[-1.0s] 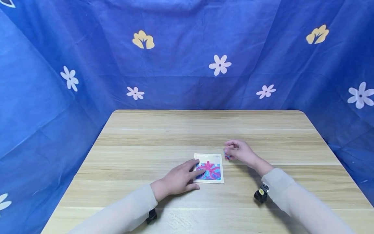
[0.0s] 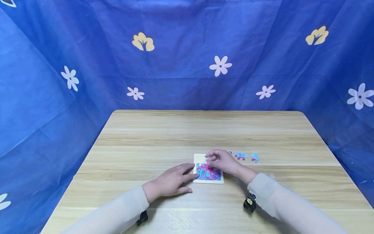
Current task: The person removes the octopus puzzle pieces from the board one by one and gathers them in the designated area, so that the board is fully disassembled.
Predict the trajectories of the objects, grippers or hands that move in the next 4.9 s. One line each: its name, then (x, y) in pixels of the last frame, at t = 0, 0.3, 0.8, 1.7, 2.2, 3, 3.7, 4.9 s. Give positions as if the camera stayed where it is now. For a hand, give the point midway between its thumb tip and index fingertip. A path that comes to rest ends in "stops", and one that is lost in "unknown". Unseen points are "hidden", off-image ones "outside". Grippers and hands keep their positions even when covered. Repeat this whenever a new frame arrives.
blue puzzle piece with pink band: (200, 166) (200, 166) (200, 166) (201, 166) (201, 166) (209, 162) (221, 163) (229, 167)
right hand: (197, 162) (195, 165) (193, 167) (194, 168) (195, 166) (202, 162) (214, 163) (223, 166)

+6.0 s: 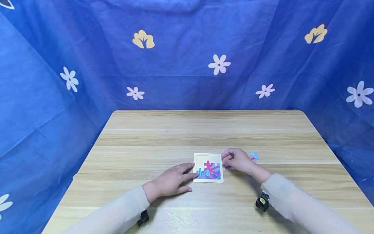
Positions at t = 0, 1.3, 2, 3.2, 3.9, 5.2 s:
mostly pink puzzle piece: (208, 166) (207, 166) (208, 166) (212, 161) (225, 161) (240, 166)
right hand: (213, 161) (199, 165) (199, 165) (203, 159) (216, 158) (232, 163)

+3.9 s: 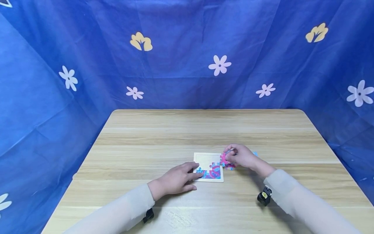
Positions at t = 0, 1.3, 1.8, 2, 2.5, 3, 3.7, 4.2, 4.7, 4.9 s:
mostly pink puzzle piece: (225, 159) (240, 165) (241, 167) (242, 167) (242, 167) (241, 170) stops
right hand: (216, 156) (232, 161) (233, 163) (233, 164) (233, 163) (225, 161) (210, 162) (206, 163) stops

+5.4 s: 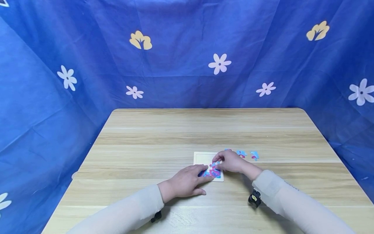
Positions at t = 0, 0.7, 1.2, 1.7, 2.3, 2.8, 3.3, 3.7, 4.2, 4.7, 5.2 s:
blue and pink edge puzzle piece: (215, 165) (215, 164) (218, 162) (225, 162) (235, 163) (244, 165) (251, 167) (255, 169) stops
right hand: (205, 165) (205, 163) (208, 160) (215, 160) (226, 161) (235, 163) (241, 166) (245, 167) (248, 168) stops

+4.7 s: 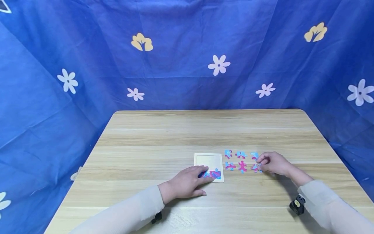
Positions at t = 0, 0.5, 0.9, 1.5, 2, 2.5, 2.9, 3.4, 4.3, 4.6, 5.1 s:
right hand: (249, 167) (250, 167) (244, 163) (231, 163) (216, 166) (199, 170) (192, 173) stops

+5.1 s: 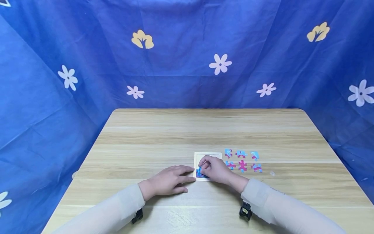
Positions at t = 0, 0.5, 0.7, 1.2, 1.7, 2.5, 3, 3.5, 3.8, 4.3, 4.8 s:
blue corner puzzle piece with seaweed: (200, 172) (203, 170) (206, 170) (218, 171) (227, 173) (230, 179) (230, 178) (230, 180) (230, 180) hidden hidden
right hand: (190, 170) (194, 167) (197, 167) (209, 167) (217, 170) (221, 176) (221, 175) (216, 171) (209, 170) (200, 171) (199, 174)

